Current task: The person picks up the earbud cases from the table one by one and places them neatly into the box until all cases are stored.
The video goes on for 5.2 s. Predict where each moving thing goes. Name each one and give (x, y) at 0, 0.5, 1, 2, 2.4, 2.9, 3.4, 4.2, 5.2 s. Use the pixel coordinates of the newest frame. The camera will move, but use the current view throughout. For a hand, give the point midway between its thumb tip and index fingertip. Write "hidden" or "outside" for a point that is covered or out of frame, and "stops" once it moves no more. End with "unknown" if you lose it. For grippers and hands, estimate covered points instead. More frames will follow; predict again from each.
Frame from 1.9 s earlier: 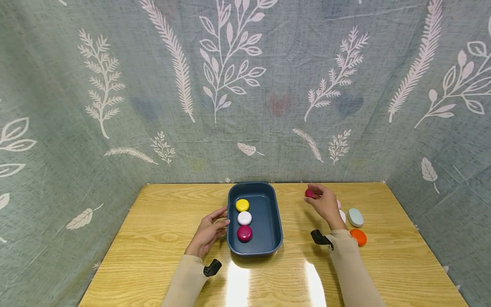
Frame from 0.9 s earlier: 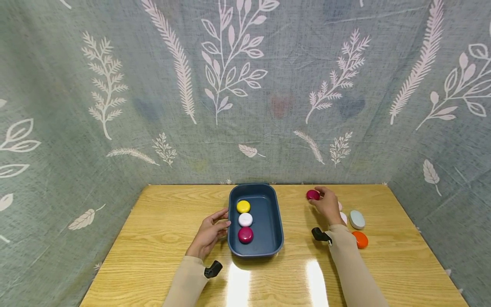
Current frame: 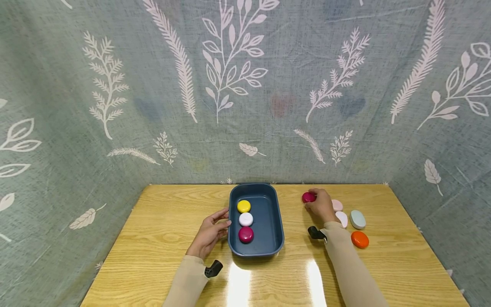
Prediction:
magenta round earbud case: (308, 197) (307, 198) (305, 196) (293, 192) (287, 191) (276, 193) (269, 193) (260, 193) (258, 197)
right hand: (302, 198) (301, 200) (298, 197) (287, 193) (281, 193) (270, 194) (261, 194) (253, 194) (250, 199)

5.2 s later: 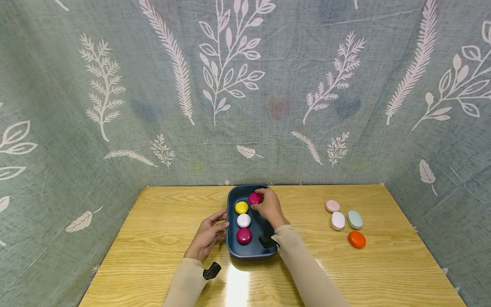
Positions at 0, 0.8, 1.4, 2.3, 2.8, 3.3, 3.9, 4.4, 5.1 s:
right hand: (248, 200) (250, 198) (271, 196) (301, 199) (316, 203) (326, 205) (327, 202) (327, 203) (324, 206)

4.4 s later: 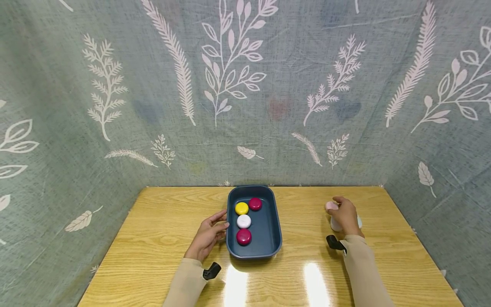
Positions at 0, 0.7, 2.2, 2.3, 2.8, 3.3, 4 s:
pale pink round earbud case: (331, 206) (330, 206) (307, 203) (305, 204) (295, 204) (284, 202) (268, 202)
right hand: (326, 205) (323, 207) (302, 205) (299, 205) (288, 205) (276, 204) (260, 203)

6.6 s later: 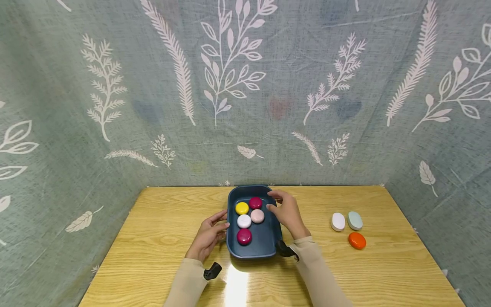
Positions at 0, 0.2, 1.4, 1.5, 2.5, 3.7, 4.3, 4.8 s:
white oval earbud case: (338, 222) (338, 222) hidden hidden (338, 220) (337, 221) (331, 221) (325, 218)
right hand: (262, 200) (270, 199) (308, 210) (312, 211) (334, 220) (330, 222) (325, 222) (318, 218)

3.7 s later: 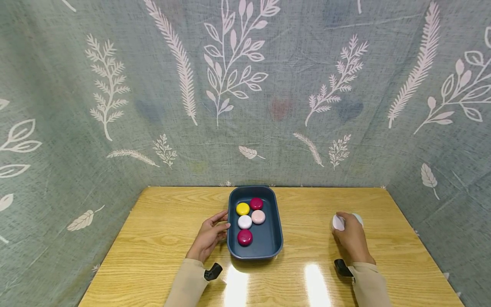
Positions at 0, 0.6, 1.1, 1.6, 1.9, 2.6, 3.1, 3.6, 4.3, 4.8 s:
white oval earbud case: (338, 223) (332, 222) (326, 219) (319, 214) (314, 210) (298, 205) (282, 205) (270, 209) (264, 215) (264, 219)
right hand: (331, 223) (325, 223) (319, 219) (312, 215) (307, 212) (290, 207) (275, 206) (261, 210) (254, 216) (255, 222)

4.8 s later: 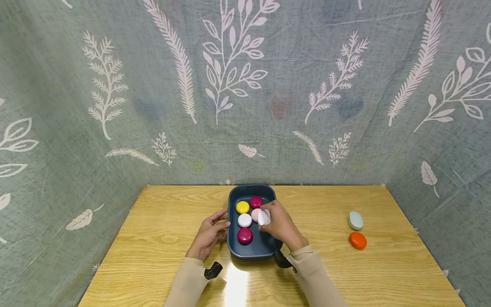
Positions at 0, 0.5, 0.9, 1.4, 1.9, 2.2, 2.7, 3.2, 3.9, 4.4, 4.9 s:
white oval earbud case: (264, 217) (263, 228) stops
right hand: (254, 220) (255, 217) (262, 212) (281, 207) (296, 207) (304, 210) (317, 215) (334, 223) (350, 235) (350, 239) (351, 239)

